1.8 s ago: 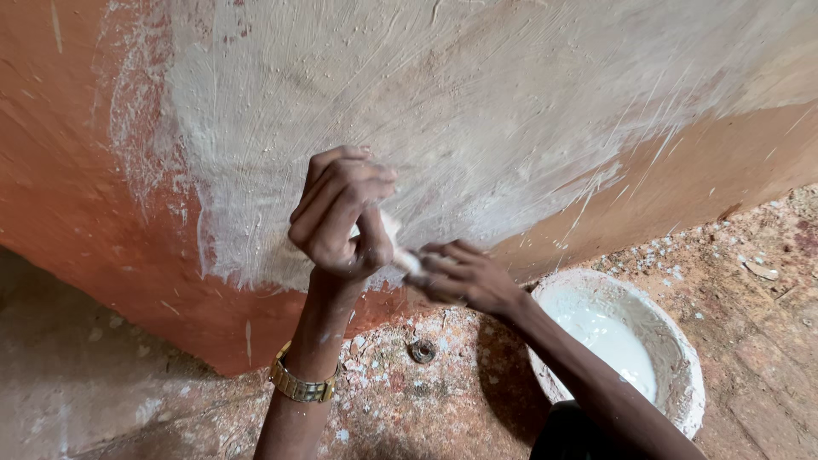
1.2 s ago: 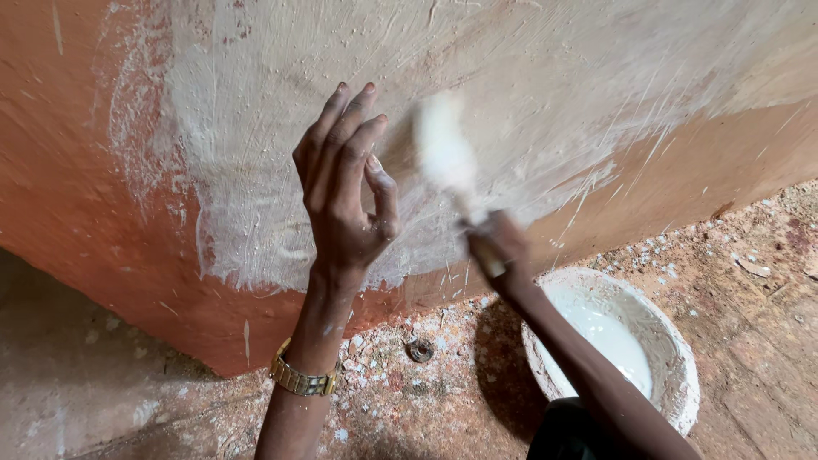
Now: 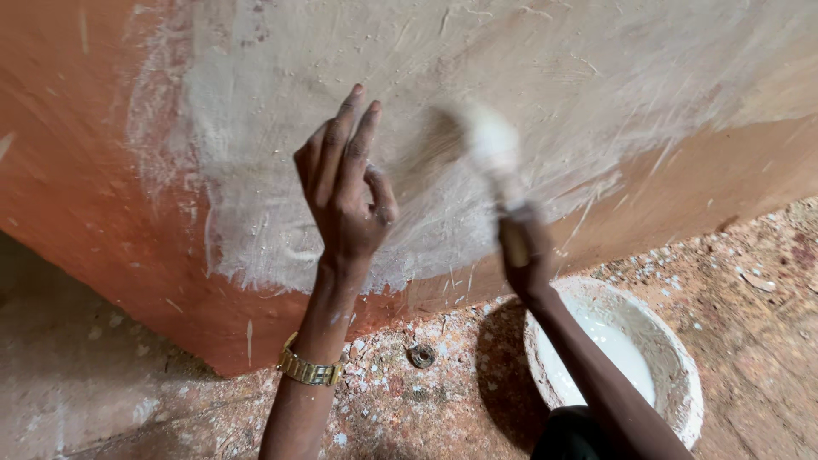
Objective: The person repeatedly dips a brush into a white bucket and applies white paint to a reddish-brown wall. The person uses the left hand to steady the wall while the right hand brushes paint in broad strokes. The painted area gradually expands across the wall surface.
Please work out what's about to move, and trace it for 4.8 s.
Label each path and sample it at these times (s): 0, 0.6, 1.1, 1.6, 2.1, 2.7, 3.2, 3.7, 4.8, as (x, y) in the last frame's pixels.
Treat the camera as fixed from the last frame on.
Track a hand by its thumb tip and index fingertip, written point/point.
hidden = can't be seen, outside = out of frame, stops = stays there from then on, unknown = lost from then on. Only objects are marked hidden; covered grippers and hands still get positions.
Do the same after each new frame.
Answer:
paint-covered paintbrush: (498, 166) (410, 225) (556, 141) (626, 301) (666, 391) (632, 408) (669, 411) (599, 300) (700, 33)
left hand: (362, 164)/(371, 103) (363, 165)/(375, 109) (376, 174)/(385, 126) (458, 241)/(472, 230) (504, 340)/(532, 320) (521, 347)/(541, 342) (507, 340)/(523, 342) (472, 307)/(470, 304) (349, 125)/(369, 115)
right hand: (498, 221)/(497, 225) (444, 271)/(435, 263) (539, 212)/(540, 204) (682, 316)/(673, 311) (682, 405)/(673, 407) (644, 420)/(646, 422) (703, 429)/(694, 428) (639, 296)/(629, 305) (743, 104)/(700, 97)

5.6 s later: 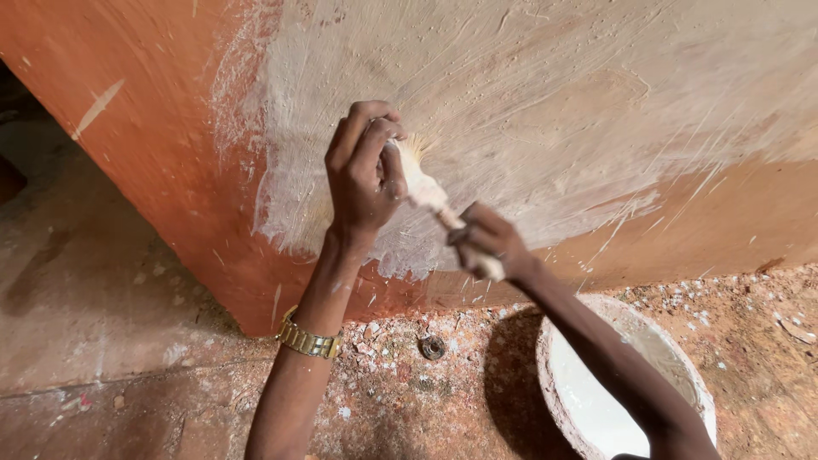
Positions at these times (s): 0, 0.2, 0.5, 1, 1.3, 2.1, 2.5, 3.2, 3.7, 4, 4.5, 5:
paint-covered paintbrush: (429, 195) (480, 164) (637, 82) (530, 152) (445, 217) (699, 89) (408, 163) (639, 95) (394, 176) (458, 138) (574, 90) (458, 146)
left hand: (381, 138)/(396, 136) (388, 134)/(403, 134) (390, 131)/(403, 132) (385, 124)/(401, 130) (406, 118)/(426, 114) (435, 122)/(424, 46) (343, 98)/(317, 47) (366, 99)/(342, 54) (329, 102)/(330, 72) (314, 116)/(332, 98) (324, 122)/(342, 112) (345, 123)/(360, 114)
right hand: (452, 256)/(450, 240) (536, 217)/(508, 209) (694, 127)/(666, 121) (527, 195)/(536, 192) (456, 256)/(460, 254) (681, 140)/(677, 137) (426, 216)/(429, 197) (615, 132)/(608, 123) (409, 225)/(407, 218) (467, 188)/(472, 189) (552, 148)/(556, 153) (488, 195)/(480, 198)

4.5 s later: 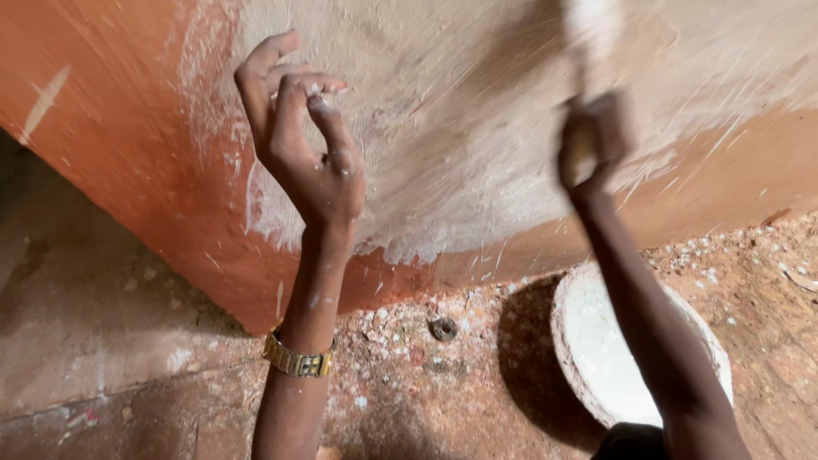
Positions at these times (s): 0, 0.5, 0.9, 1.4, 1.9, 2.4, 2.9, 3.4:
paint-covered paintbrush: (589, 45) (460, 117) (685, 26) (394, 171) (765, 28) (494, 199) (567, 235) (461, 303)
left hand: (316, 101)/(336, 88) (340, 100)/(356, 89) (320, 127)/(320, 61) (345, 133)/(377, 73) (377, 108)/(397, 45) (415, 129)/(443, 73) (390, 274)/(419, 246) (395, 295)/(428, 272)
right hand: (566, 112)/(570, 117) (496, 169)/(487, 172) (670, 71)/(672, 57) (423, 218)/(414, 208) (764, 56)/(754, 54) (522, 236)/(512, 242) (583, 275)/(573, 258) (461, 325)/(463, 327)

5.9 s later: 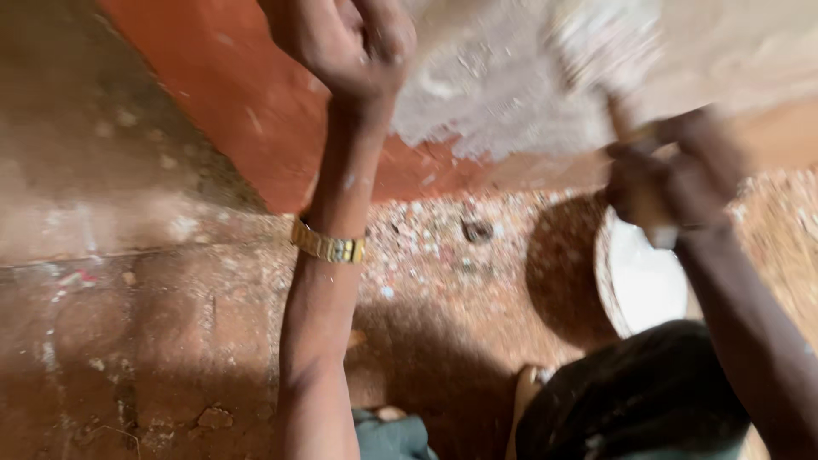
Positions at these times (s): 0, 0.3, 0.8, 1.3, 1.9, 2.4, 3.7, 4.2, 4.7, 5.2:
paint-covered paintbrush: (611, 77) (445, 162) (612, 70) (498, 103) (740, 57) (483, 137) (460, 136) outside (508, 135) outside
left hand: outside outside outside outside (502, 27)/outside (472, 52)/outside (439, 54)/outside (561, 53)/outside outside outside
right hand: (613, 136)/(617, 141) (492, 219)/(467, 211) (626, 141)/(626, 138) (518, 170)/(514, 169) (753, 128)/(730, 117) (523, 182)/(506, 164) (487, 194)/(479, 173) (784, 110)/(772, 102) (533, 185)/(530, 168) (799, 108)/(797, 86)

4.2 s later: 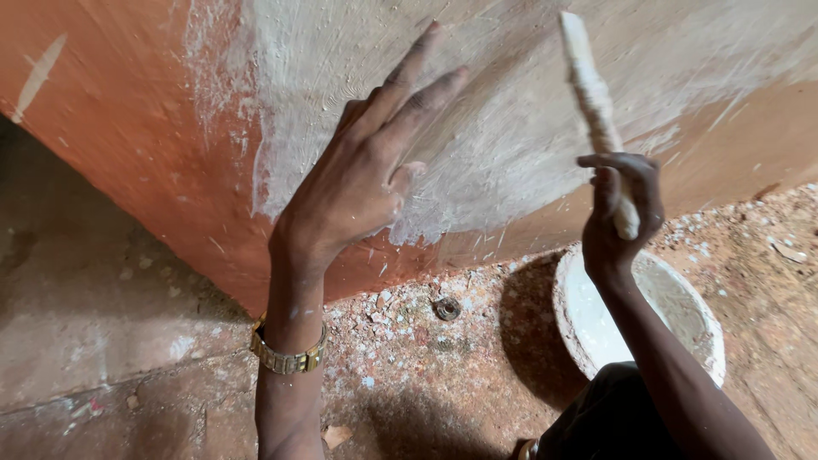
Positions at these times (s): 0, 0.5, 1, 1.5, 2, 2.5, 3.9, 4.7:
paint-covered paintbrush: (597, 115) (426, 221) (594, 110) (339, 240) (540, 86) (359, 219) (462, 156) (455, 188)
left hand: (407, 163)/(451, 77) (377, 132)/(428, 55) (304, 142)/(353, 49) (269, 153)/(311, 49) (282, 128)/(316, 41) (307, 123)/(329, 32) (324, 131)/(359, 36) (383, 149)/(412, 81)
right hand: (601, 166)/(592, 163) (458, 257)/(450, 244) (595, 165)/(588, 151) (390, 279)/(376, 263) (524, 161)/(524, 140) (414, 261)/(393, 248) (486, 212)/(483, 205) (487, 225)/(477, 217)

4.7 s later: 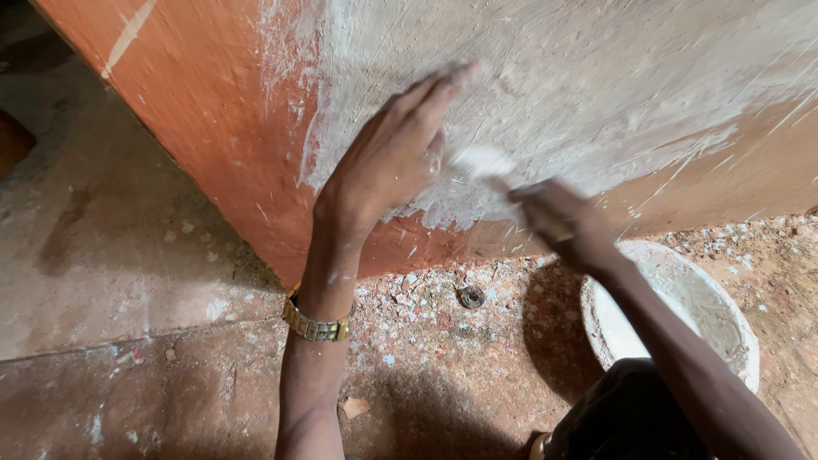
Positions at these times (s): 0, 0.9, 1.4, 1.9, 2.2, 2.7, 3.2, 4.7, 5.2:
paint-covered paintbrush: (495, 174) (510, 165) (514, 127) (515, 140) (628, 97) (453, 227) (704, 91) (418, 174) (510, 134)
left hand: (429, 128)/(466, 61) (424, 148)/(472, 80) (371, 141)/(438, 53) (377, 148)/(443, 58) (378, 129)/(436, 41) (420, 132)/(495, 42) (417, 114)/(440, 6) (286, 86)/outside (315, 92)/(292, 12)
right hand: (524, 213)/(514, 205) (544, 208)/(532, 197) (518, 202)/(519, 187) (540, 185)/(535, 178) (624, 166)/(614, 158) (487, 262)/(473, 245) (711, 147)/(699, 131) (451, 232)/(441, 218) (533, 184)/(525, 177)

